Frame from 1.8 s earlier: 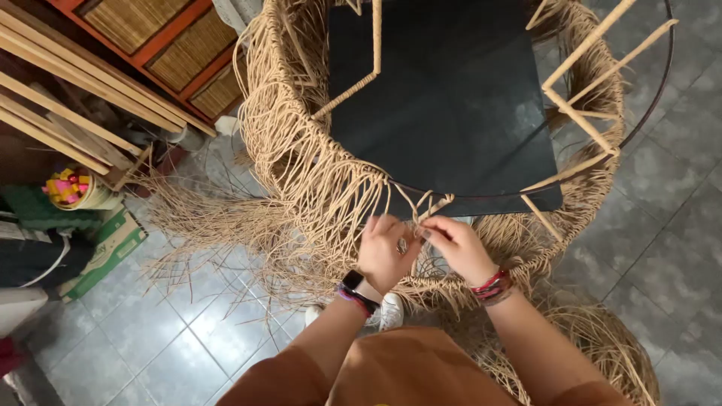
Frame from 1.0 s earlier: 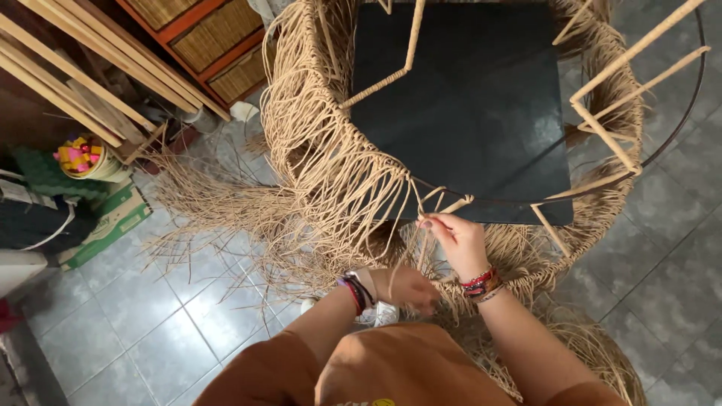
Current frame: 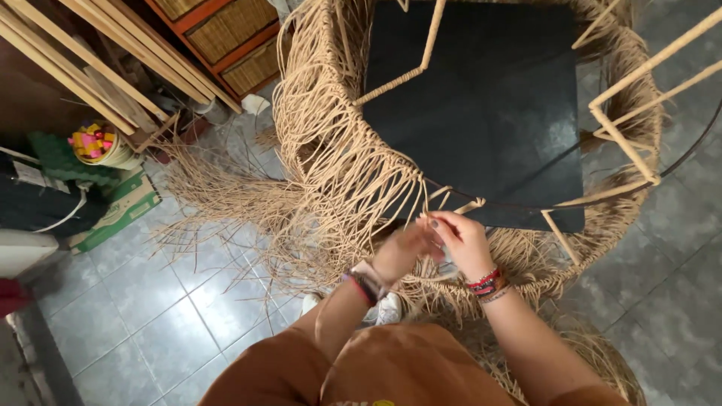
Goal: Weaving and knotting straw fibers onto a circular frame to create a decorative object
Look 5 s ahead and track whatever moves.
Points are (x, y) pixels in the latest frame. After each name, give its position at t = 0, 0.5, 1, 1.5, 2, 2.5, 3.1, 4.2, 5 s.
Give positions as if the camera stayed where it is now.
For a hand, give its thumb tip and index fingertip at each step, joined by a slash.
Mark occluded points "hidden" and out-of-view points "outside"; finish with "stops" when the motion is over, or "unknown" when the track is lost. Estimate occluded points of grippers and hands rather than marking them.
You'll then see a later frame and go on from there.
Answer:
tan straw strand: (428, 219) (425, 224) (418, 223) (425, 223) (420, 217) (405, 216) (435, 215) (430, 228) (408, 235)
left hand: (429, 240)/(439, 241) (426, 286)/(424, 289) (394, 313)/(386, 323) (423, 286)/(415, 303) (419, 239)/(427, 225) (402, 272)/(398, 270) (418, 132)/(413, 165) (423, 234)/(409, 261) (393, 337)/(410, 332)
right hand: (434, 221)/(429, 215) (431, 222)/(424, 211) (434, 224)/(425, 213) (439, 228)/(431, 213) (432, 228)/(425, 213) (428, 231)/(420, 217) (445, 232)/(437, 229) (441, 250)/(444, 260) (428, 354)/(437, 332)

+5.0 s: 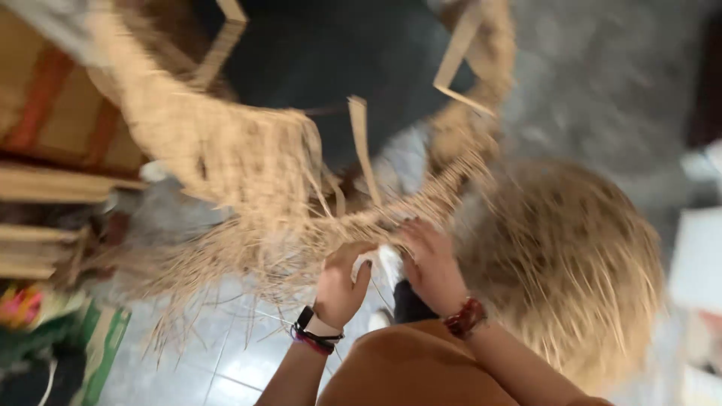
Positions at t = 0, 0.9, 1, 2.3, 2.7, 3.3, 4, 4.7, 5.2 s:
tangled coil of straw fibers: (558, 271) (558, 271) (558, 271) (645, 344) (680, 364) (687, 356) (690, 359) (668, 349) (691, 355)
left hand: (367, 261)/(377, 247) (560, 361)/(568, 345) (564, 370)/(571, 354) outside outside outside outside (718, 348)/outside outside
right hand: (403, 253)/(396, 230) (594, 354)/(593, 339) (590, 342)/(592, 327) outside outside outside outside outside outside

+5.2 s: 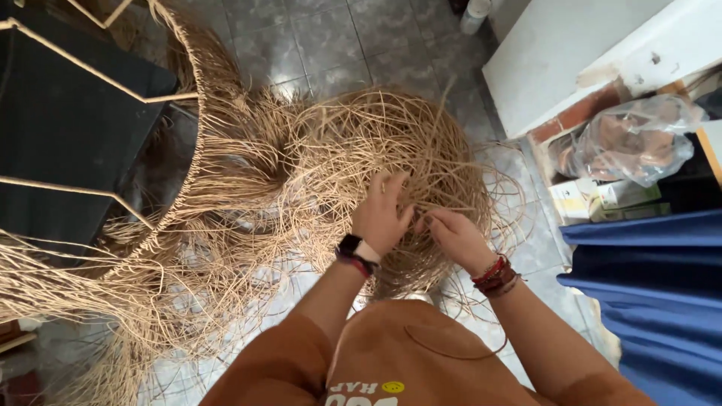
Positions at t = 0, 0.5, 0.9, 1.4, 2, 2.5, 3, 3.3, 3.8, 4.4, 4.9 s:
tan straw strand: (421, 210) (471, 224) (459, 258) (399, 230) (383, 208) (427, 193) (409, 193) (392, 188) (392, 184) (325, 193) (395, 210)
tangled coil of straw fibers: (389, 189) (394, 187) (391, 186) (383, 189) (383, 209) (392, 210) (393, 202) (386, 203) (388, 204) stops
left hand: (412, 204)/(407, 176) (377, 157)/(378, 161) (348, 135)/(356, 139) (362, 142)/(383, 141) (378, 242)/(393, 232) (419, 193)/(428, 195) (392, 165)/(395, 172) (395, 212)/(388, 217) (393, 202)/(392, 204) (319, 198)/(328, 192) (377, 211)/(394, 208)
right hand: (428, 221)/(420, 227) (480, 228)/(469, 242) (484, 265)/(461, 261) (423, 269)/(414, 267) (398, 169)/(380, 161) (427, 204)/(437, 224) (422, 223)/(406, 201) (401, 164)/(402, 166) (400, 191)/(396, 168) (416, 196)/(428, 161) (408, 209)/(403, 213)

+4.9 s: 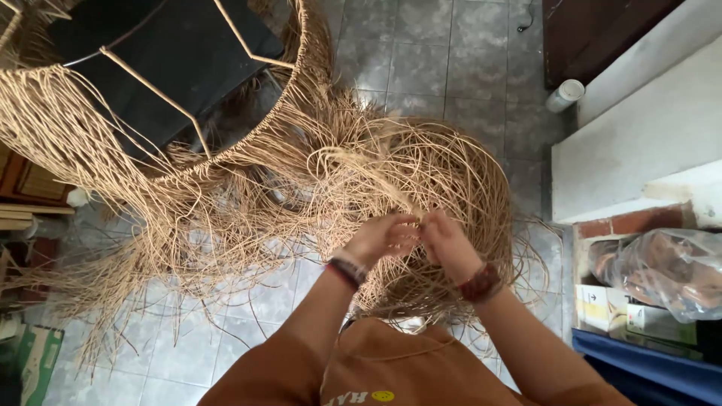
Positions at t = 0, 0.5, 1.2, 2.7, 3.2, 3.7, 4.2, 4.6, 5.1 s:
tan straw strand: (415, 220) (410, 227) (390, 236) (419, 206) (416, 222) (407, 211) (416, 293) (403, 276) (408, 306)
left hand: (399, 213)/(416, 219) (409, 242)/(413, 247) (351, 251)/(363, 258) (415, 223)/(424, 207) (414, 237)/(418, 236) (378, 235)/(390, 232) (418, 278)/(420, 269) (392, 279)/(402, 275) (425, 308)/(417, 293)
right hand: (427, 224)/(421, 225) (416, 223)/(420, 214) (450, 188)/(438, 183) (408, 245)/(400, 247) (426, 220)/(420, 220) (438, 207)/(439, 214) (443, 211)/(420, 212) (409, 263)/(398, 280) (405, 286)/(381, 283)

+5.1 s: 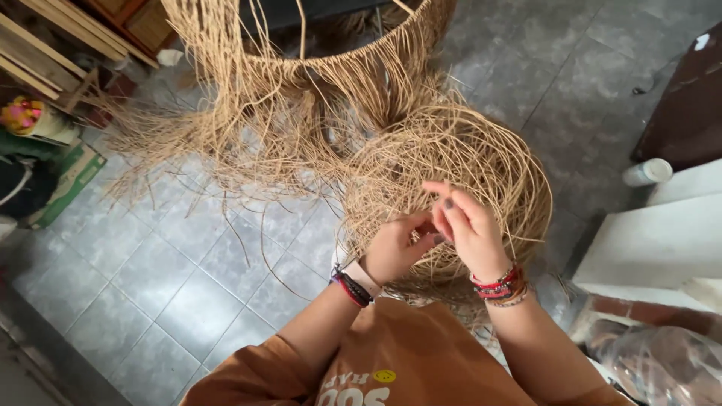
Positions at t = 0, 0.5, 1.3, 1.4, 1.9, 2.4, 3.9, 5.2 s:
tan straw strand: (434, 226) (417, 214) (429, 197) (427, 188) (426, 186) (413, 213) (232, 196) (215, 44)
left hand: (445, 239)/(443, 226) (385, 212)/(389, 207) (402, 183)/(404, 181) (411, 178)/(410, 169) (427, 171)/(428, 167) (327, 183)/(302, 159) (132, 218)/(182, 196) (233, 78)/(226, 51)
right hand: (444, 200)/(425, 189) (457, 217)/(444, 203) (444, 206)/(440, 196) (445, 194)/(442, 191) (431, 197)/(428, 202) (485, 234)/(474, 237) (279, 212)/(277, 202) (207, 53)/(207, 57)

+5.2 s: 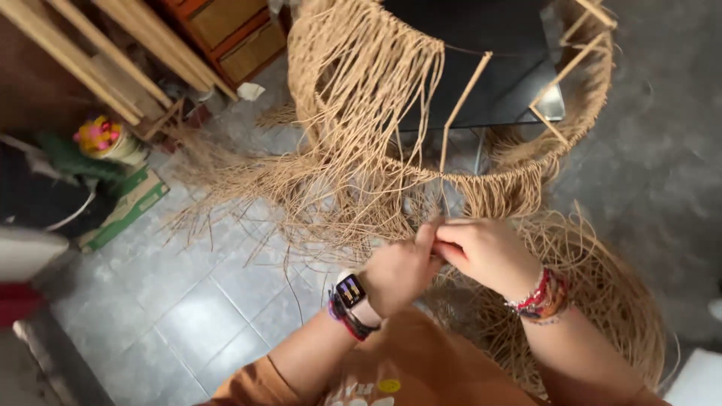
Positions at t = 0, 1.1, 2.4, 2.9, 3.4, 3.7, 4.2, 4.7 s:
tan straw strand: (438, 223) (381, 146) (461, 88) (474, 74) (459, 99) (465, 87) (458, 89) (457, 94)
left hand: (444, 259)/(440, 225) (318, 121)/(323, 119) (457, 125)/(458, 125) (468, 75)/(460, 68) (462, 127)/(456, 140) (461, 113)/(457, 125) (449, 107)/(459, 105) (464, 119)/(468, 127)
right hand: (440, 246)/(435, 246) (450, 193)/(450, 196) (472, 94)/(459, 80) (480, 87)/(479, 73) (468, 97)/(465, 95) (469, 92)/(467, 92) (466, 88)/(463, 89) (462, 91)/(461, 89)

